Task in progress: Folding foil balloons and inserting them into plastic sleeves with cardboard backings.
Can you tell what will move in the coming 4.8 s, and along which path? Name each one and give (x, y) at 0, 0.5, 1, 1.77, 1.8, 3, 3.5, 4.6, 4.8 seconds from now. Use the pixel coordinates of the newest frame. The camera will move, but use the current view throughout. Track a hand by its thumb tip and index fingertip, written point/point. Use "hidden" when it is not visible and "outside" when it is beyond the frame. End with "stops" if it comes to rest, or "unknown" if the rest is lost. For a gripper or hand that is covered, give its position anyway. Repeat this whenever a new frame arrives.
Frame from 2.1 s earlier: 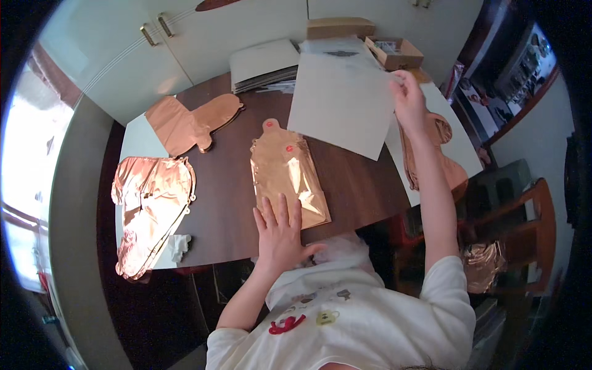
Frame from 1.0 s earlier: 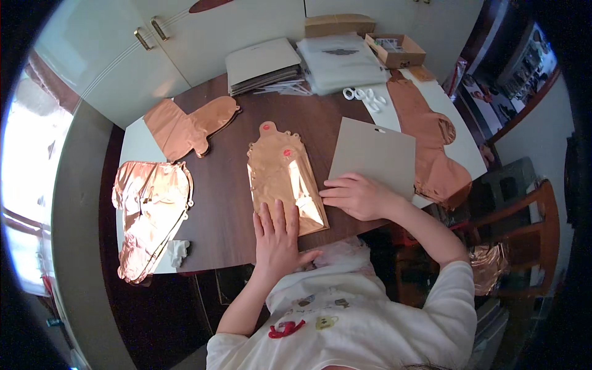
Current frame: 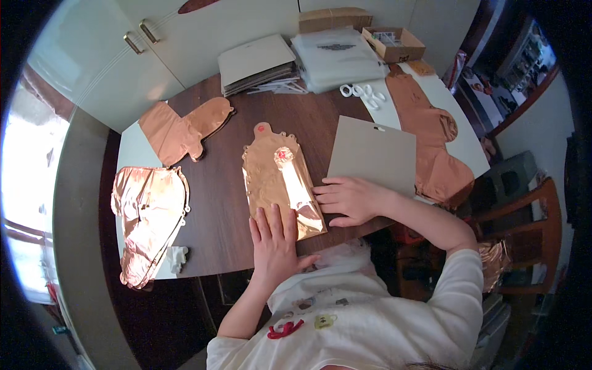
left hand: (315, 254)/(288, 211) (315, 255)/(289, 211) (318, 258)/(289, 211) (318, 257)/(291, 212) (318, 257)/(292, 212) (255, 176)/(253, 174) (256, 179)/(250, 181) (251, 194)/(248, 191) (272, 224)/(267, 207)
right hand: (332, 222)/(316, 207) (330, 215)/(314, 200) (324, 206)/(310, 192) (298, 176)/(293, 156) (293, 192)/(286, 169) (278, 226)/(278, 186) stops

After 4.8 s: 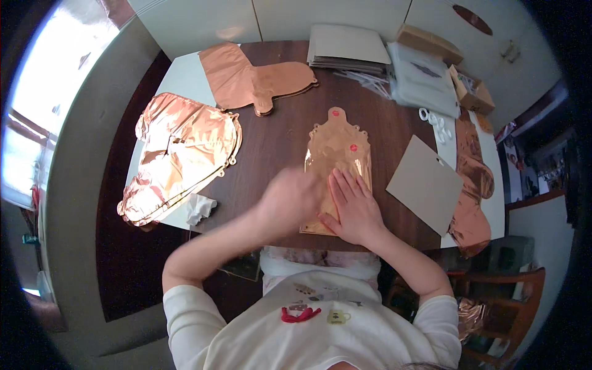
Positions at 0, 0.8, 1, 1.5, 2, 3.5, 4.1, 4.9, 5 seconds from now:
cardboard backing card with FALL print: (426, 183) (426, 183) (426, 183) (426, 183) (426, 183) (421, 212) (338, 227) stops
left hand: (316, 209)/(317, 191) (334, 261)/(315, 208) (332, 249)/(312, 193) (331, 211)/(312, 156) (332, 195)/(311, 148) (334, 253)/(330, 209) (313, 252)/(315, 219) (344, 252)/(348, 216) (346, 250)/(351, 213)
right hand: (322, 215)/(334, 175) (323, 211)/(333, 176) (323, 210)/(332, 176) (321, 211)/(331, 175) (323, 210)/(331, 175) (388, 250)/(403, 219) (316, 267)/(311, 249) (355, 162)/(352, 141) (354, 161)/(352, 142)

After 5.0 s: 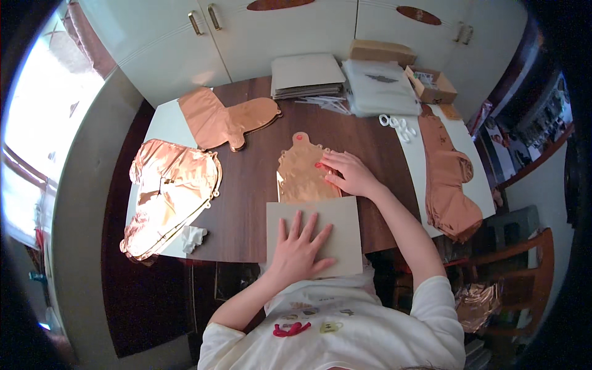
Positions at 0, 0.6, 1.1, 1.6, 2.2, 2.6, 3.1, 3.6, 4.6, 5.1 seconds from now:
folded copper foil balloon bundle: (307, 179) (304, 170) (305, 168) (304, 166) (303, 165) (304, 163) (307, 206) (307, 206) (309, 206) (313, 209)
cardboard backing card with FALL print: (314, 237) (312, 221) (313, 219) (313, 219) (313, 219) (313, 219) (313, 219) (313, 219) (315, 223) (316, 229)
left hand: (332, 259)/(329, 224) (338, 241)/(330, 206) (339, 241)/(331, 207) (340, 242)/(331, 207) (340, 241)/(333, 206) (341, 241)/(334, 205) (341, 242)/(331, 208) (322, 248)/(311, 225) (289, 216)/(294, 190) (289, 220)/(298, 207)
right hand: (326, 178)/(322, 161) (325, 176)/(322, 156) (318, 167)/(326, 146) (315, 166)/(324, 137) (325, 177)/(321, 135) (321, 175)/(322, 137) (331, 206)/(319, 196) (328, 211)/(320, 200) (329, 215)/(324, 204) (333, 206)/(327, 198)

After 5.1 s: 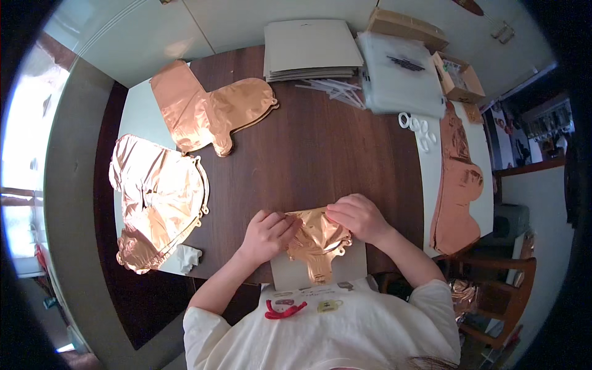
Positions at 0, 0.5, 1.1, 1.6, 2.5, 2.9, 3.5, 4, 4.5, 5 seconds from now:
folded copper foil balloon bundle: (315, 237) (312, 240) (318, 241) (320, 239) (316, 234) (317, 237) (317, 228) (317, 229) (321, 224) (319, 222)
left hand: (288, 233)/(298, 221) (290, 237)/(299, 223) (313, 250)/(305, 217) (331, 252)/(316, 210) (298, 234)/(297, 202) (312, 232)/(323, 203) (311, 226)/(321, 200) (314, 225)/(321, 199) (313, 229)/(321, 199) (312, 249)/(323, 199)
right hand: (336, 221)/(329, 212) (332, 230)/(325, 223) (334, 233)/(326, 227) (332, 236)/(322, 219) (318, 261)/(332, 208) (318, 266)/(323, 223) (321, 241)/(321, 231) (324, 236)/(325, 234) (323, 262)/(322, 249) (320, 282)/(322, 246)

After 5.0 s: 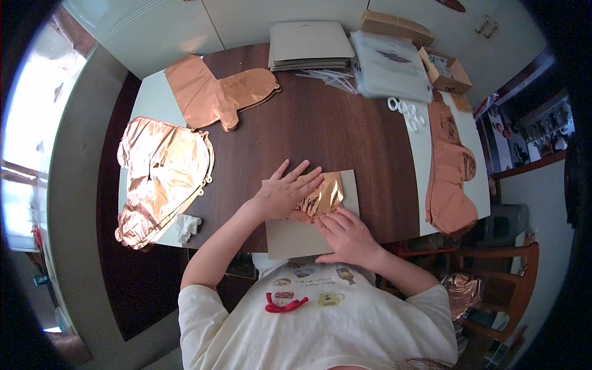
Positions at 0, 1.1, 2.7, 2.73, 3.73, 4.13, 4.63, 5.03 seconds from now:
folded copper foil balloon bundle: (317, 196) (305, 198) (314, 209) (314, 209) (306, 186) (310, 169) stops
cardboard backing card with FALL print: (312, 218) (312, 218) (424, 176) (417, 176) (333, 253) (316, 224) (315, 227) (312, 230)
left hand: (310, 224)/(320, 175) (292, 211)/(276, 168) (319, 251)/(316, 205) (318, 251)/(316, 205) (292, 174)/(292, 167) stops
right hand: (318, 257)/(320, 218) (313, 215)/(325, 174) (452, 197)/(460, 183) (449, 190)/(456, 175) (349, 284)/(335, 284) (322, 268)/(314, 258) (308, 255)/(300, 219) (307, 247)/(301, 215)

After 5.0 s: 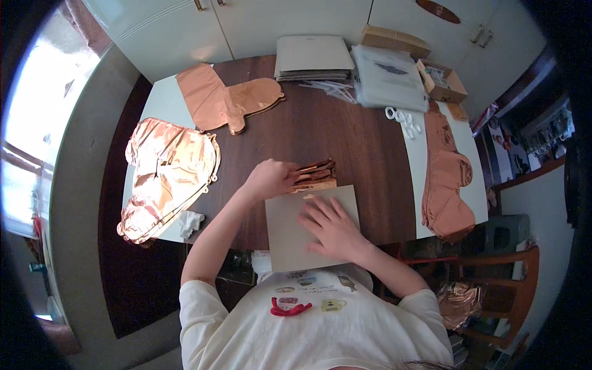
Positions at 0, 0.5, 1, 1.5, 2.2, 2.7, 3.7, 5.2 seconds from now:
folded copper foil balloon bundle: (312, 176) (312, 182) (311, 202) (308, 209) (310, 212) (314, 209) (313, 217) (316, 212)
left hand: (294, 177)/(295, 174) (291, 185)/(299, 179) (299, 214)/(303, 199) (299, 218)/(302, 203) (300, 234)/(304, 214) (313, 220)/(304, 192) (328, 236)/(305, 197) (312, 214)/(300, 179)
right hand: (306, 248)/(300, 217) (304, 240)/(299, 212) (309, 233)/(305, 218) (331, 216)/(319, 199) (327, 218)/(320, 210) (328, 222)/(323, 217) (318, 215)/(315, 195) (321, 235)/(329, 181)

